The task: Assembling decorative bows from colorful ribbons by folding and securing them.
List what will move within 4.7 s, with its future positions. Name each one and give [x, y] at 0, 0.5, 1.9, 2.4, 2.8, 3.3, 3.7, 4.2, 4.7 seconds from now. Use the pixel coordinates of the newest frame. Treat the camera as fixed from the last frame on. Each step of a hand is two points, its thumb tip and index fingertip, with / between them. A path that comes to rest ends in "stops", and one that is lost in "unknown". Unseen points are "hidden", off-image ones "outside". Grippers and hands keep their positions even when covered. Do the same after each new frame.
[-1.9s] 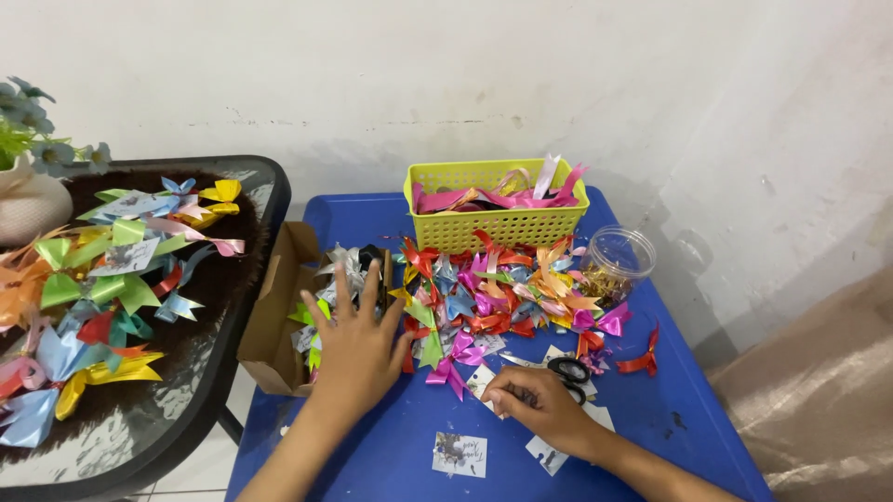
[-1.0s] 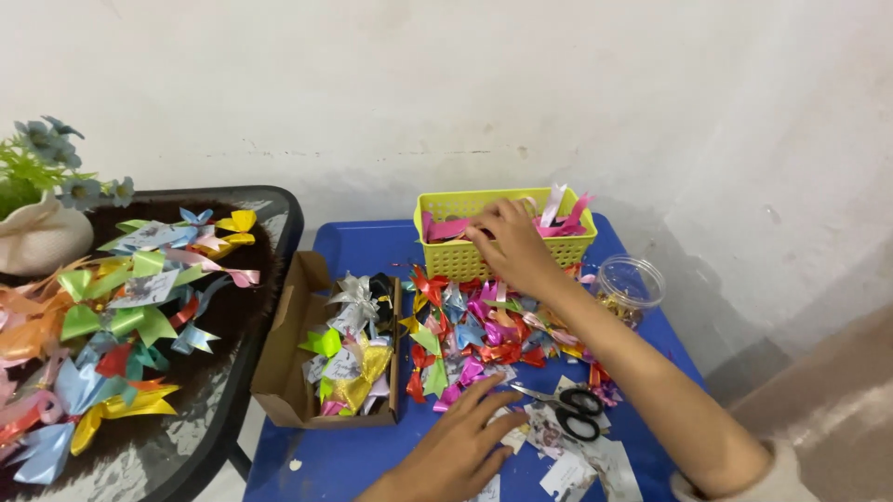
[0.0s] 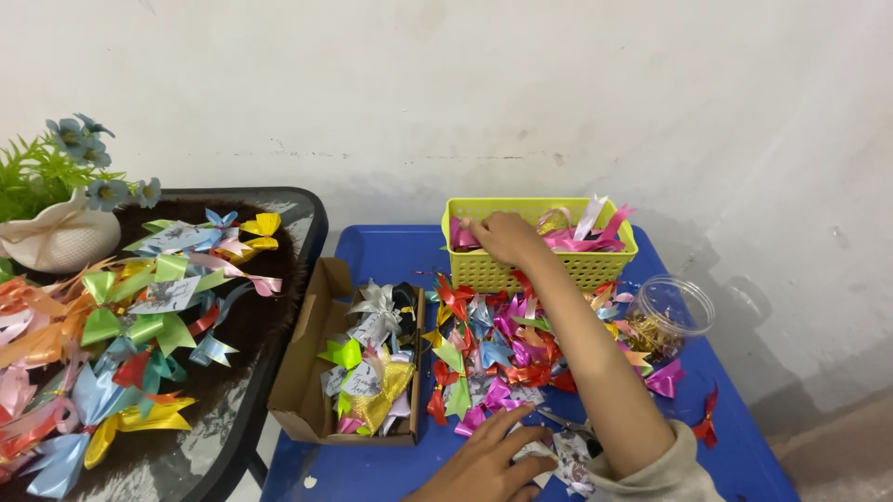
silver-white ribbon: [467, 223] [479, 221] [563, 482] [543, 466] [525, 412] [531, 439] [518, 402] [532, 450] [542, 445]
left hand: [547, 485]/[555, 465] [541, 477]/[560, 453] [539, 476]/[537, 478] [539, 467]/[537, 467] [507, 440]/[502, 422] [532, 458]/[529, 458] [490, 419]/[486, 408] [523, 443]/[519, 443] [541, 468]/[537, 462]
right hand: [460, 217]/[492, 249] [506, 223]/[493, 202] [582, 487]/[541, 470] [549, 475]/[575, 487] [575, 449]/[553, 405] [570, 444]/[555, 407] [574, 468]/[562, 471] [556, 464]/[558, 461] [546, 462]/[546, 460]

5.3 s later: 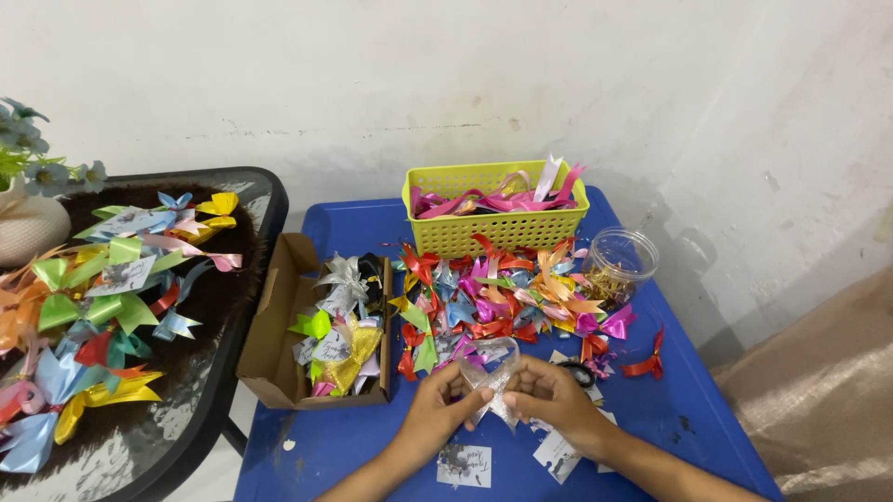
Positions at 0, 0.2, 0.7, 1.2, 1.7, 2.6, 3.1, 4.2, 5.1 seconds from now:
silver-white ribbon: [491, 379] [491, 378] [492, 382] [493, 381] [493, 381] [492, 383] [493, 393] [493, 412] [498, 405]
left hand: [491, 392]/[489, 387] [491, 391]/[486, 390] [494, 395]/[493, 386] [492, 390]/[483, 398] [492, 389]/[485, 398] [494, 394]/[490, 393] [495, 405]/[496, 402] [491, 412]/[499, 405] [493, 409]/[505, 396]

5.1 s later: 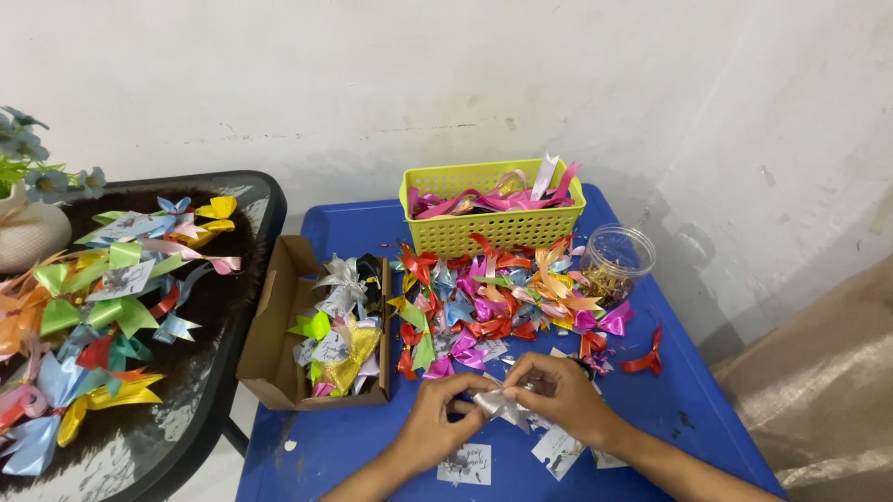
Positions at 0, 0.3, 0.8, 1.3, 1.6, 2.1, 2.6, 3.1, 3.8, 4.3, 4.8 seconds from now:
right hand: [504, 389]/[503, 389] [502, 392]/[501, 397] [503, 391]/[499, 393] [503, 393]/[501, 390] [503, 393]/[495, 384] [506, 388]/[493, 374] [570, 299]/[562, 296] [596, 262]/[598, 270] [596, 248]/[607, 252] [590, 256]/[573, 265] [592, 252]/[588, 255]

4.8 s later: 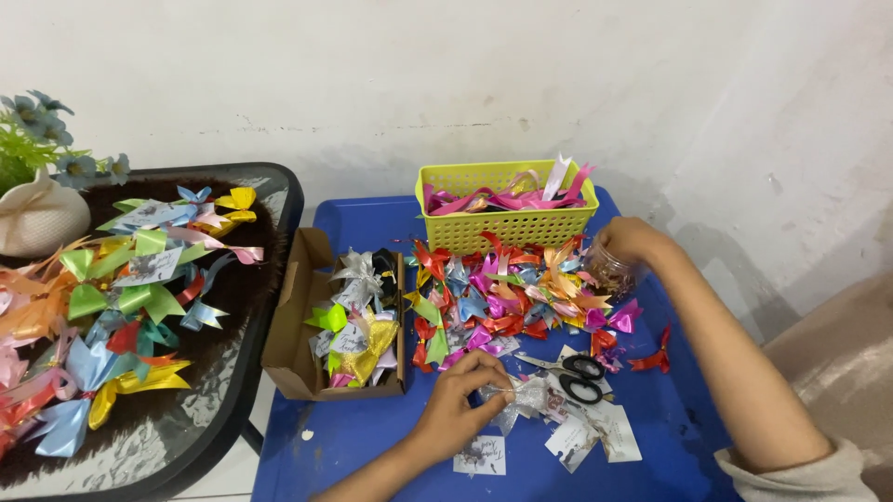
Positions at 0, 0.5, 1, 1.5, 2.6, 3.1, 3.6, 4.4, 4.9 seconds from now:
silver-white ribbon: [516, 395] [516, 393] [513, 387] [499, 369] [507, 372] [508, 372] [508, 373] stops
gold twist tie: hidden [613, 227] [519, 372] [505, 401] hidden hidden hidden hidden hidden
left hand: [513, 394]/[513, 393] [512, 393]/[512, 389] [505, 383]/[506, 381] [482, 365]/[485, 364] [498, 377]/[495, 376] [499, 381]/[499, 378] stops
right hand: [602, 253]/[597, 256] [615, 218]/[610, 219] [541, 380]/[513, 370] [511, 402]/[504, 408] [510, 398]/[507, 389] [512, 389]/[508, 385] [509, 394]/[507, 386] [513, 385]/[508, 386] [510, 391]/[506, 394]

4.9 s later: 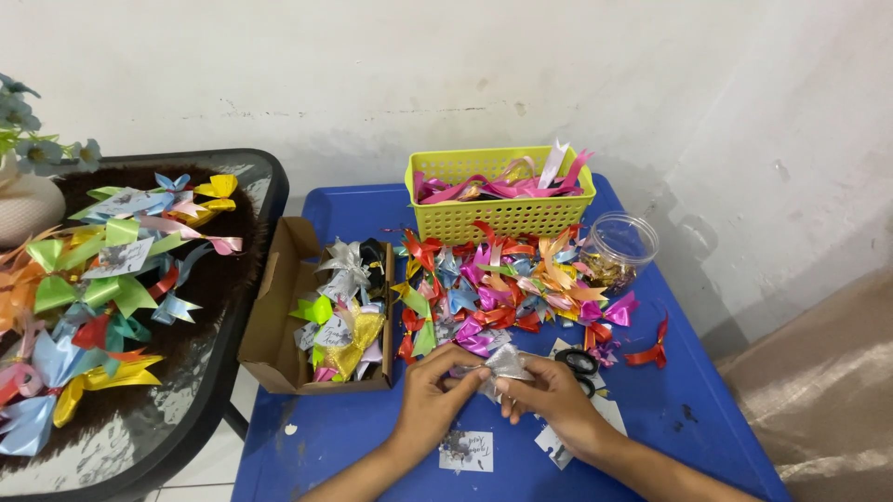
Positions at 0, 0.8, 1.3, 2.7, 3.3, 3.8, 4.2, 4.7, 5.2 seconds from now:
silver-white ribbon: [501, 368] [497, 374] [493, 373] [513, 396] [512, 388] [509, 388] [500, 387] stops
left hand: [488, 371]/[488, 367] [484, 371]/[486, 364] [483, 368]/[486, 362] [508, 399]/[508, 394] [503, 392]/[505, 385] [503, 391]/[504, 389] [503, 396]/[504, 376] [503, 396]/[499, 402] [505, 395]/[502, 382]

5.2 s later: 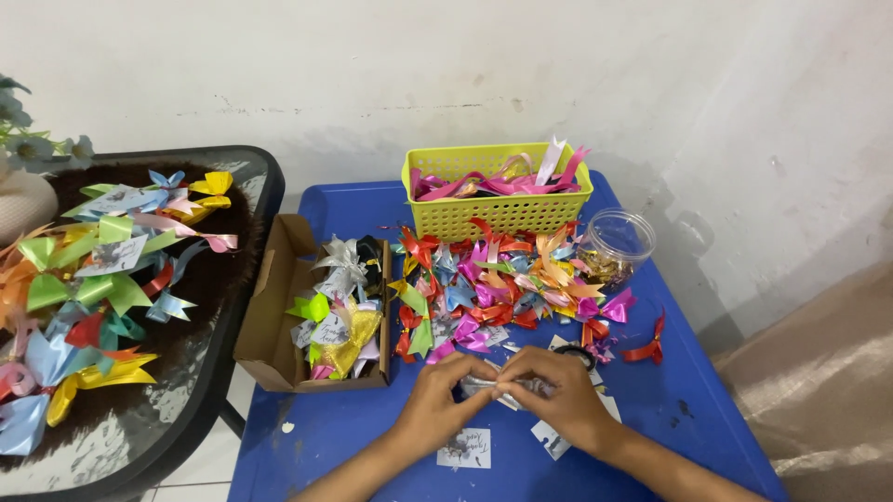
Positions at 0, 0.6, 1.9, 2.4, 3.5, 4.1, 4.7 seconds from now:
left hand: [504, 392]/[501, 379] [495, 381]/[498, 374] [488, 375]/[491, 375] stops

